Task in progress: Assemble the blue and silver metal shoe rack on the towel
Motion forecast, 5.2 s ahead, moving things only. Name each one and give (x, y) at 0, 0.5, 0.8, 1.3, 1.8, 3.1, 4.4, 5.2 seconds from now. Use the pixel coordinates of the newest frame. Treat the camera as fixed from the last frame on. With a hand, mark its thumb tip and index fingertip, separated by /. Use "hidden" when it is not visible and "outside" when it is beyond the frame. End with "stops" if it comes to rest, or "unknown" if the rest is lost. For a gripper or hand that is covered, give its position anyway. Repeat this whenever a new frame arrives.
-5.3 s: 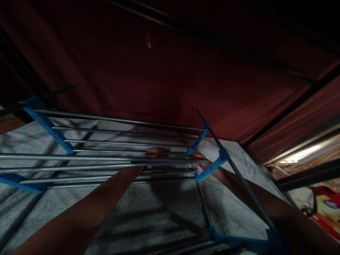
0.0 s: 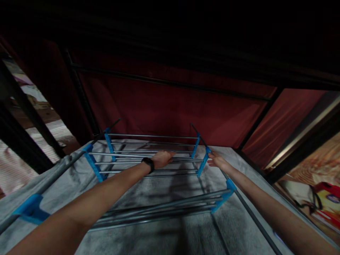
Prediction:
left hand: (171, 161)/(175, 156) (169, 158)/(175, 156) (169, 157)/(176, 154) (174, 168)/(180, 162) (186, 167)/(188, 162) (204, 164)/(202, 163) (204, 167)/(202, 164) (194, 157)/(193, 156)

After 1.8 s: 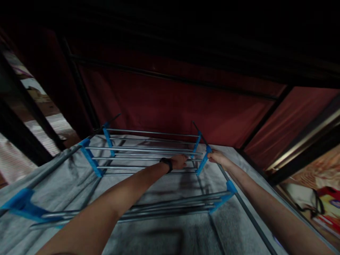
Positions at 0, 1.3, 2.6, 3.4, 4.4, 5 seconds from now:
left hand: (186, 166)/(188, 160) (204, 163)/(202, 162) (204, 166)/(202, 163) (194, 155)/(193, 155) (208, 154)/(205, 155) (208, 155)/(206, 154)
right hand: (207, 157)/(205, 154) (206, 156)/(205, 153) (205, 153)/(204, 153) (207, 150)/(205, 152) (207, 150)/(206, 154) (207, 154)/(207, 154)

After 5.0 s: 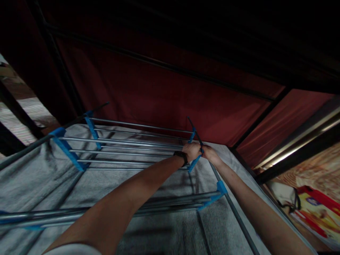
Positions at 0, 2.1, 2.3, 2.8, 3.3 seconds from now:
left hand: (201, 153)/(199, 151) (74, 126)/(76, 134) (73, 129)/(79, 133) (73, 128)/(78, 133) (81, 135)/(88, 132)
right hand: (200, 152)/(200, 152) (200, 145)/(198, 145) (200, 143)/(198, 145) (200, 145)/(198, 147) (205, 145)/(201, 149)

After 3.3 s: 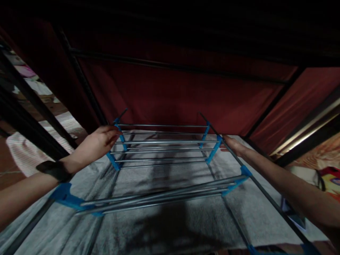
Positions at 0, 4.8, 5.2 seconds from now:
left hand: (119, 138)/(122, 135) (120, 176)/(121, 168) (120, 174)/(121, 168)
right hand: (221, 135)/(217, 140) (139, 170)/(138, 172) (139, 172)/(138, 172)

